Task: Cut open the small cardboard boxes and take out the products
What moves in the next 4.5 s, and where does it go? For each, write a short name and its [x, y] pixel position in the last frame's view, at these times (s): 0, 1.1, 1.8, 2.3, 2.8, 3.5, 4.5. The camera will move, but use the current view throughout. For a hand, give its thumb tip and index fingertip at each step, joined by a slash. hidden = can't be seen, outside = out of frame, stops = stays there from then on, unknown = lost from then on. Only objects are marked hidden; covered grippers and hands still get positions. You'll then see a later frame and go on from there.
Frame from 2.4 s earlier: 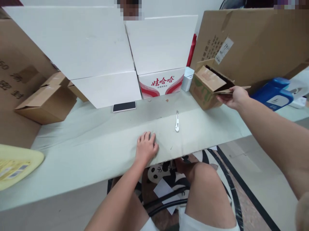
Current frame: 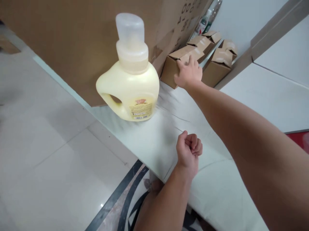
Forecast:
small brown cardboard box: [179, 66] [277, 205] [288, 221] outside outside outside [285, 217]
left hand: [186, 127]/[190, 149] [273, 174]/[264, 150] outside/[304, 206] [307, 230]/[306, 215] [303, 230]/[308, 220] [302, 229]/[304, 217] [303, 225]/[305, 212]

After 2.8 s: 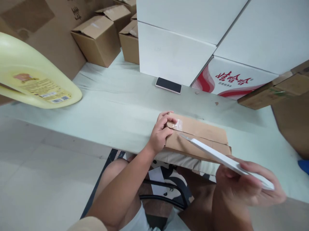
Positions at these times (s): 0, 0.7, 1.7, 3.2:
small brown cardboard box: [197, 137] [193, 137] [187, 134] [189, 135]
white utility knife: [229, 163] [232, 155] [256, 154] [273, 164]
left hand: [172, 131]/[175, 125] [171, 131]/[175, 124] [172, 129]/[175, 121] [176, 129]/[173, 114]
right hand: [238, 172]/[227, 161] [223, 148]/[216, 149] [244, 145]/[237, 152] [260, 154]/[255, 158]

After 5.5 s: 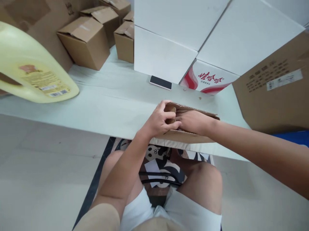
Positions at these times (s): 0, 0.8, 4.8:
small brown cardboard box: [188, 127] [189, 124] [137, 90]
yellow product carton: hidden [186, 124] [188, 94]
left hand: [179, 124]/[169, 126] [178, 121]/[168, 125] [174, 104]/[172, 98]
right hand: [172, 125]/[169, 129] [200, 120]/[198, 125] [187, 108]/[185, 97]

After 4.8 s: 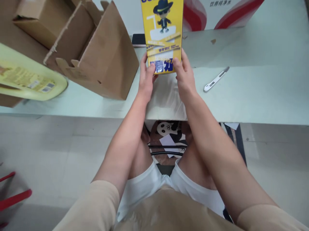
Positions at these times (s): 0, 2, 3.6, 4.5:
small brown cardboard box: [94, 56] [94, 56] [94, 56] [169, 27]
yellow product carton: [163, 33] [304, 69] outside outside
left hand: [153, 63]/[151, 54] [184, 81]/[182, 88] [177, 85]/[168, 83] [165, 99]/[155, 93]
right hand: [170, 62]/[172, 46] [302, 69]/[293, 72] [230, 15]/[231, 12] [212, 40]/[211, 32]

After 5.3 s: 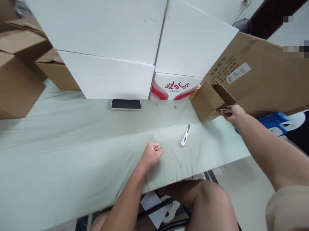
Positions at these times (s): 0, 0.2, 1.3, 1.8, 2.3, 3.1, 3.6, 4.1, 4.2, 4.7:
small brown cardboard box: [211, 101] [209, 97] [203, 91] stops
small brown cardboard box: [17, 77] [17, 77] [17, 77] [22, 85] [91, 116] [160, 145] [164, 143] [164, 152] [163, 147] [165, 151]
white utility knife: [185, 136] [185, 136] [185, 136] hidden hidden [189, 132] [206, 141] [215, 162] [205, 159] [196, 151]
left hand: [162, 151]/[153, 150] [161, 151]/[149, 152] [83, 182]/[83, 181] [56, 183]/[61, 184] [43, 172]/[33, 189] [131, 154]/[132, 138] [145, 167]/[141, 150] [147, 168]/[140, 153] [147, 167]/[140, 154] [147, 167]/[141, 159]
right hand: [223, 102]/[221, 105] [228, 97]/[224, 99] [29, 125]/[22, 116] outside [95, 142]/[85, 130] [181, 146]/[180, 137] [202, 150]/[206, 142] [216, 160]/[198, 159] [198, 164]/[189, 163] [180, 154]/[176, 155]

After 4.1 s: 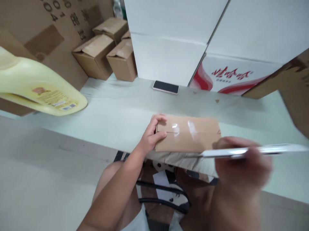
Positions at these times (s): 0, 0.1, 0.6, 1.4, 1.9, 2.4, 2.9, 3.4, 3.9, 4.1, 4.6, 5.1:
small brown cardboard box: [187, 134] [188, 130] [189, 134] [187, 132] [187, 131] [184, 130] [185, 130] [186, 130] [181, 131] [181, 132] [183, 141] [180, 141]
white utility knife: [251, 151] [237, 145] [227, 137] [226, 131] [262, 142] [253, 138] [252, 138] [287, 147] [228, 126] [229, 127] [231, 130] [231, 130]
left hand: [168, 130]/[166, 119] [169, 130]/[166, 120] [169, 129]/[165, 123] [169, 128]/[164, 124] [168, 129]/[164, 122] [166, 130]/[164, 120] [166, 130]/[163, 116] [164, 126]/[160, 113] [165, 119]/[152, 122] [165, 117]/[155, 128] [160, 128]/[166, 136] [145, 119]/[153, 132]
right hand: [254, 138]/[227, 134] [225, 138]/[213, 136] [205, 129]/[201, 129] [203, 126]/[202, 130] [235, 132]/[239, 137] [229, 130]/[230, 133] [226, 131]/[225, 134] [277, 136]/[274, 137] [216, 137]/[216, 128] [233, 132]/[225, 129] [255, 162]/[210, 140] [238, 176]/[226, 148]

